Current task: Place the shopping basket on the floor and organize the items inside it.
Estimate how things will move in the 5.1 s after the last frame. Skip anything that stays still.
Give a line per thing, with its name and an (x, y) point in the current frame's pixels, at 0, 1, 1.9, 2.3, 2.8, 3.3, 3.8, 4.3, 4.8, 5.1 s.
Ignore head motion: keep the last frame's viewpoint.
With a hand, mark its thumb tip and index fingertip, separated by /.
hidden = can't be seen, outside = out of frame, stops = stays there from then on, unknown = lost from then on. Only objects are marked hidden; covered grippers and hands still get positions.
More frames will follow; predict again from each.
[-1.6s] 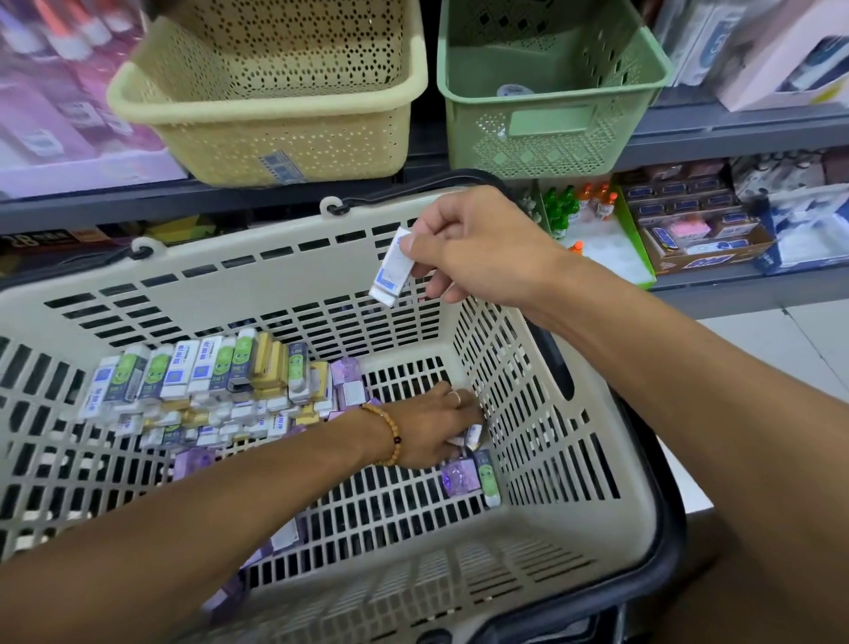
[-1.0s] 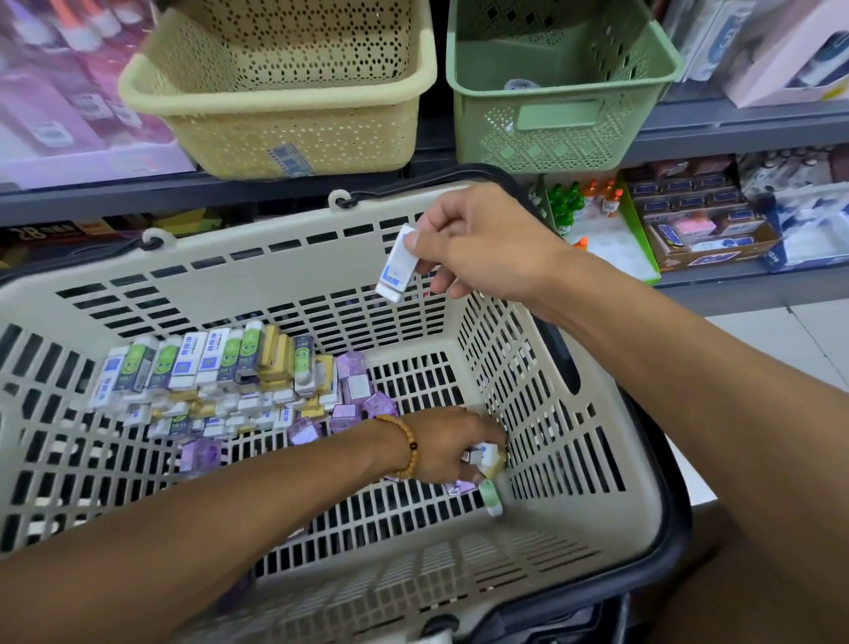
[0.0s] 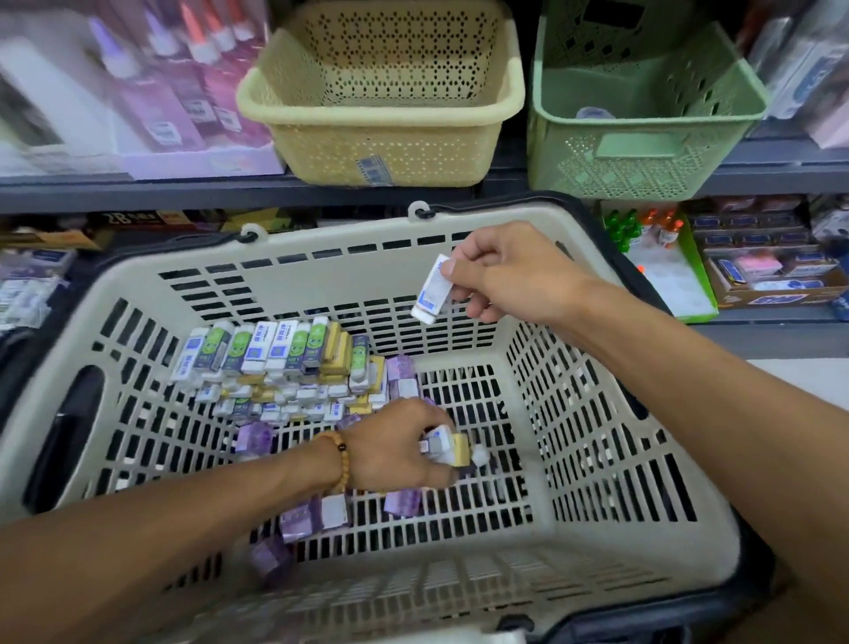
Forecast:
white eraser with blue label: (432, 289) (216, 366) (234, 359) (265, 360) (330, 338) stops
yellow eraser: (455, 449) (230, 351) (285, 335) (290, 332) stops
green and black eraser: (476, 455) hidden hidden (213, 411) (219, 400) (235, 331) hidden hidden hidden (301, 462)
purple pencil sharpener: (399, 368) (399, 368) (399, 368) (399, 368) (399, 368) (399, 368) (400, 369) (411, 430) (413, 438) (413, 437)
left hand: (457, 474)/(446, 465) (230, 359)/(231, 360) (236, 358)/(233, 360) (241, 377)/(252, 363) (220, 379)/(236, 375) (233, 322)/(232, 316) (262, 430)/(266, 398) (260, 482)/(266, 447) (267, 469)/(296, 456) (299, 447)/(303, 424)
right hand: (444, 261)/(446, 274) (248, 311)/(245, 329) (270, 310)/(275, 336) (273, 296)/(272, 317) (304, 325)/(313, 339) (356, 327)/(349, 339) (396, 404)/(394, 382) (397, 452)/(388, 416) stops

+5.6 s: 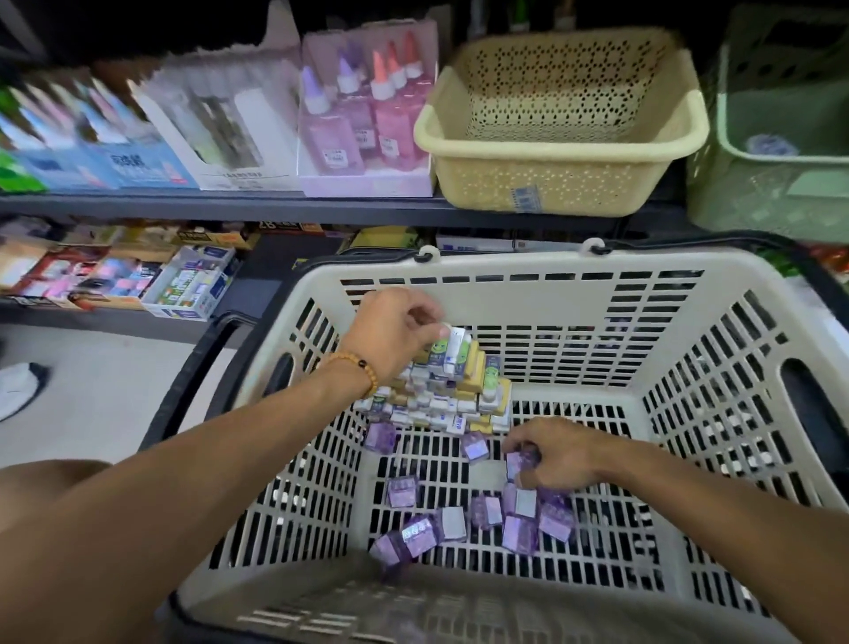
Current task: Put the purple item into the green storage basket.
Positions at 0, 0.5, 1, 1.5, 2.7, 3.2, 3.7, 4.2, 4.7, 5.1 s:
green and black eraser: (439, 347) (649, 371) stops
purple pencil sharpener: (521, 462) (507, 463) (506, 469) (509, 476) (703, 504) (715, 512) (700, 495) (768, 452) outside (839, 214)
purple pencil sharpener: (475, 447) (475, 447) (475, 447) (484, 473) (674, 522) (664, 507) (669, 510) (681, 515) (795, 362) (778, 219)
purple pencil sharpener: (381, 437) (391, 456) (402, 477) (413, 498) (629, 578) (645, 602) (637, 593) (634, 603) (710, 385) (725, 227)
purple pencil sharpener: (451, 523) (451, 523) (451, 523) (451, 523) (451, 523) outside (626, 639) outside (742, 421) (773, 261)
purple pencil sharpener: (419, 535) (419, 535) (419, 535) (419, 535) (419, 535) (576, 638) (569, 640) (570, 631) (680, 455) (717, 313)
purple pencil sharpener: (402, 493) (402, 493) (402, 493) (425, 521) hidden hidden hidden hidden hidden hidden
left hand: (449, 328)/(442, 318) (380, 450)/(390, 402) (394, 514)/(403, 436) (441, 554)/(452, 472) (664, 635)/(688, 580) outside/(686, 620) outside/(687, 618) outside/(679, 639) (779, 442)/(797, 403) (818, 251)/(813, 212)
right hand: (510, 478)/(498, 445) (500, 486)/(475, 437) (498, 498)/(473, 450) (507, 512)/(476, 465) (677, 532)/(675, 513) (679, 532)/(694, 519) (666, 521)/(683, 509) (691, 545)/(669, 499) (788, 389)/(793, 342) (764, 240)/(775, 200)

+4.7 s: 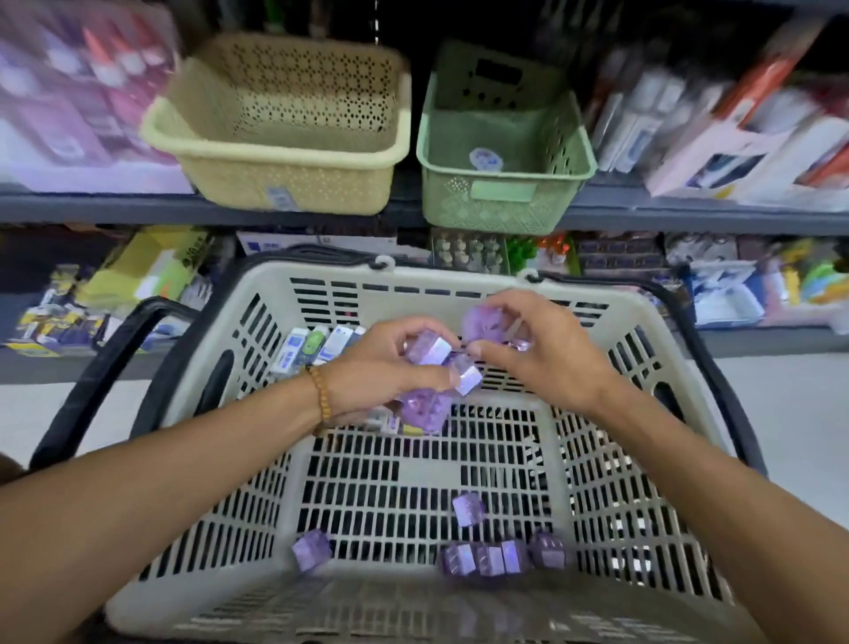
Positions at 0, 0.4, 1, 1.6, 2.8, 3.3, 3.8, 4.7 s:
purple pencil sharpener: (515, 335) (491, 218) (526, 162) (486, 185) (487, 187) (469, 173) (467, 160) (462, 124)
purple pencil sharpener: (483, 325) (459, 207) (481, 139) (449, 161) (450, 159) (444, 137) stops
purple pencil sharpener: (428, 351) (406, 221) (391, 190) (381, 179) (387, 171) (387, 166) (404, 137) (384, 125)
purple pencil sharpener: (463, 374) (452, 246) (437, 208) (429, 196) (433, 184) (433, 179) (442, 152) (494, 174)
purple pencil sharpener: (424, 409) (417, 282) (414, 241) (413, 231) (421, 227) (420, 224) (430, 204) (429, 179)
left hand: (458, 386)/(463, 355) (450, 245)/(441, 217) (439, 207)/(424, 176) (430, 192)/(415, 163) (433, 180)/(419, 151) (434, 175)/(419, 150) (455, 149)/(435, 115) (431, 119)/(412, 103)
right hand: (470, 346)/(476, 311) (451, 236)/(459, 205) (476, 179)/(484, 153) (478, 220)/(476, 168) (470, 210)/(478, 170) (448, 194)/(451, 154) (445, 154)/(432, 125) (500, 170)/(502, 142)

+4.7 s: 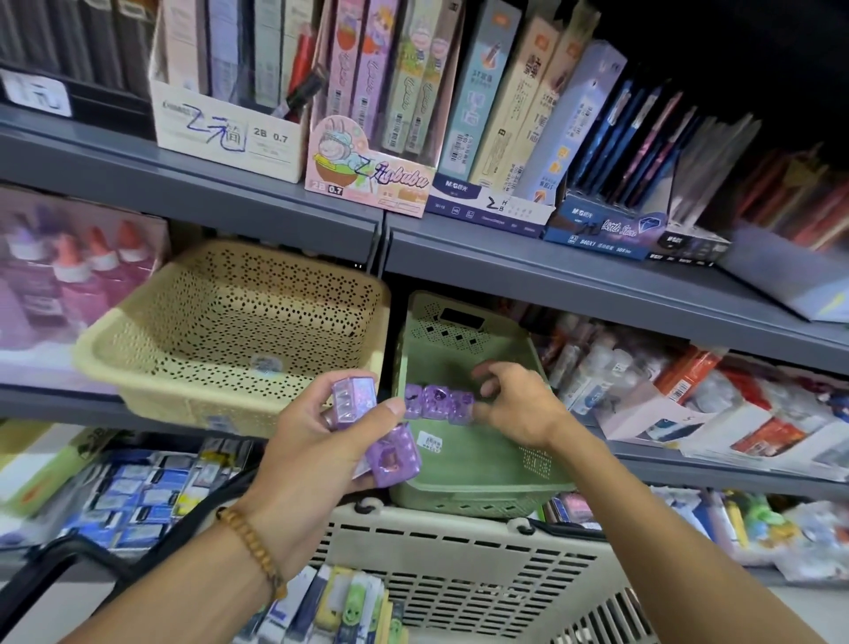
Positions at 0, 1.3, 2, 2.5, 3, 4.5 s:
purple pencil sharpener: (353, 401) (381, 419) (403, 419) (436, 411) (421, 428) (416, 434)
purple pencil sharpener: (393, 457) (486, 405) hidden hidden hidden hidden
purple pencil sharpener: (361, 465) (358, 438) (365, 438) (364, 468) (372, 413) (444, 430)
left hand: (404, 406)/(386, 379) (410, 435)/(391, 393) (420, 452)/(411, 399) (405, 428)/(413, 417) (396, 439)/(375, 378) (425, 478)/(410, 427)
right hand: (467, 407)/(470, 375) (497, 412)/(491, 405) (410, 419)/(409, 414) (432, 446)/(439, 402) (414, 453)/(420, 415) (454, 425)/(454, 400)

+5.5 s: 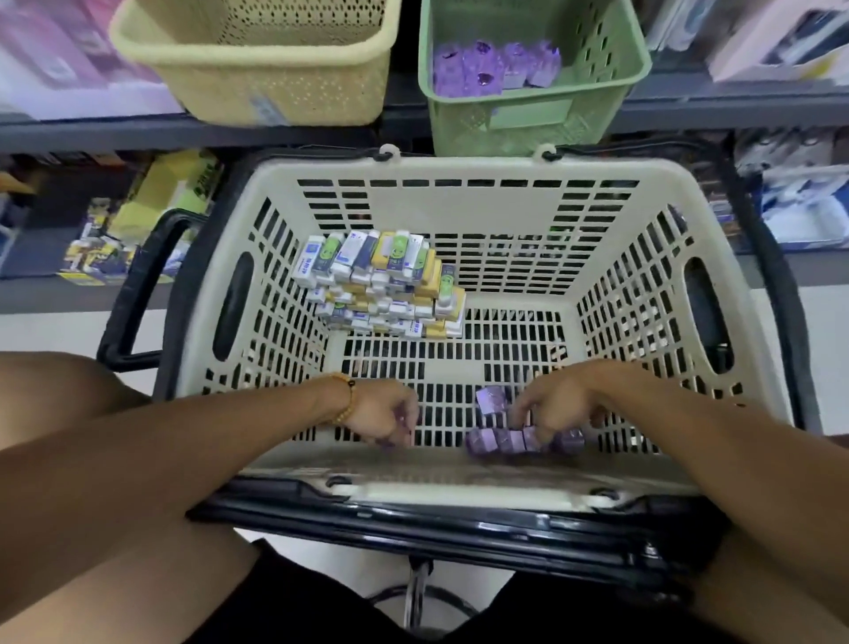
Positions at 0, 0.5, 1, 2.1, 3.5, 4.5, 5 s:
purple pencil sharpener: (398, 422) (486, 422) (484, 433) hidden (425, 393) (313, 43) (343, 51)
purple pencil sharpener: (492, 400) hidden hidden hidden (473, 398) outside outside
purple pencil sharpener: (482, 441) (459, 445) (450, 449) (449, 446) (440, 418) (336, 9) (367, 11)
purple pencil sharpener: (509, 441) (509, 441) (509, 441) (475, 444) hidden outside outside
purple pencil sharpener: (535, 440) (535, 440) (537, 445) (525, 401) (488, 292) (493, 20) outside
purple pencil sharpener: (569, 440) (569, 440) (569, 440) (560, 412) (523, 311) (544, 54) (559, 10)
left hand: (404, 439)/(414, 430) (487, 448)/(503, 427) (481, 449)/(507, 422) (508, 445)/(510, 436) (450, 397)/(485, 390) outside outside
right hand: (540, 441)/(514, 425) (547, 445)/(526, 437) (544, 455)/(523, 451) (516, 401)/(532, 409) (485, 301)/(486, 301) (517, 98)/(521, 80) outside/(544, 5)

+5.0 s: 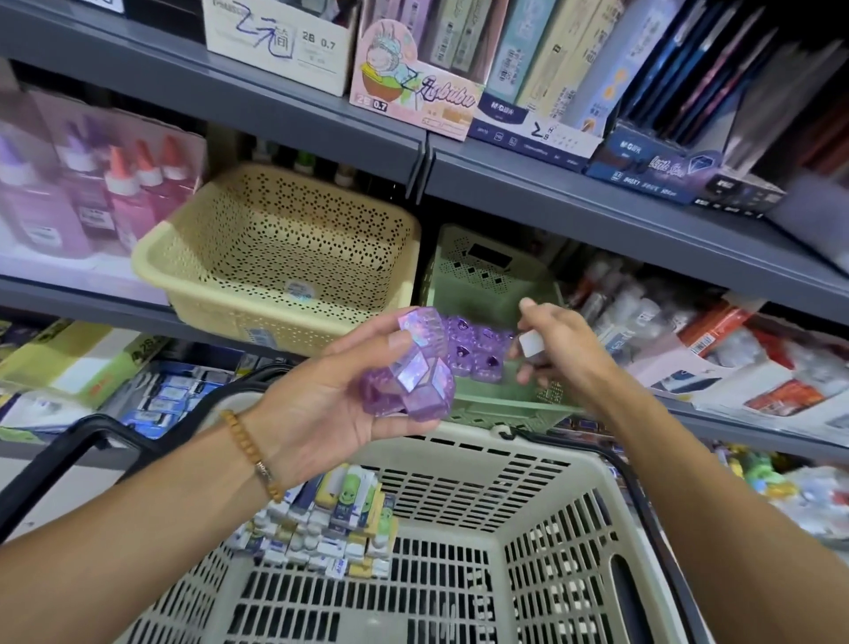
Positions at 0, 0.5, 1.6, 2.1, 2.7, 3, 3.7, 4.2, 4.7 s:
purple pencil sharpener: (382, 393) (390, 397) (376, 394) (359, 389) (337, 371) (346, 373) (358, 373) (355, 357) (368, 375)
purple pencil sharpener: (422, 329) (428, 331) (422, 335) (464, 333) (442, 361) (440, 372) (440, 372) (440, 372) hidden
purple pencil sharpener: (411, 369) (419, 369) (407, 373) (381, 357) (353, 337) (360, 335) (481, 376) (468, 367) hidden
purple pencil sharpener: (431, 392) (439, 392) (423, 401) (406, 380) (382, 358) (392, 355) (393, 353) (401, 361) (429, 378)
left hand: (419, 351)/(438, 319) (419, 346)/(444, 318) (415, 351)/(440, 321) (399, 332)/(414, 328) (359, 307)/(385, 307) (368, 300)/(380, 318) (390, 359)/(395, 343) (410, 389)/(394, 349) (421, 367)/(422, 368)
right hand: (516, 302)/(518, 329) (519, 360)/(528, 332) (422, 332)/(421, 313) (460, 360)/(461, 331) (424, 370)/(453, 375) (435, 313)/(444, 339) (473, 392)/(481, 374) (462, 358)/(457, 355) (429, 407)/(424, 367)

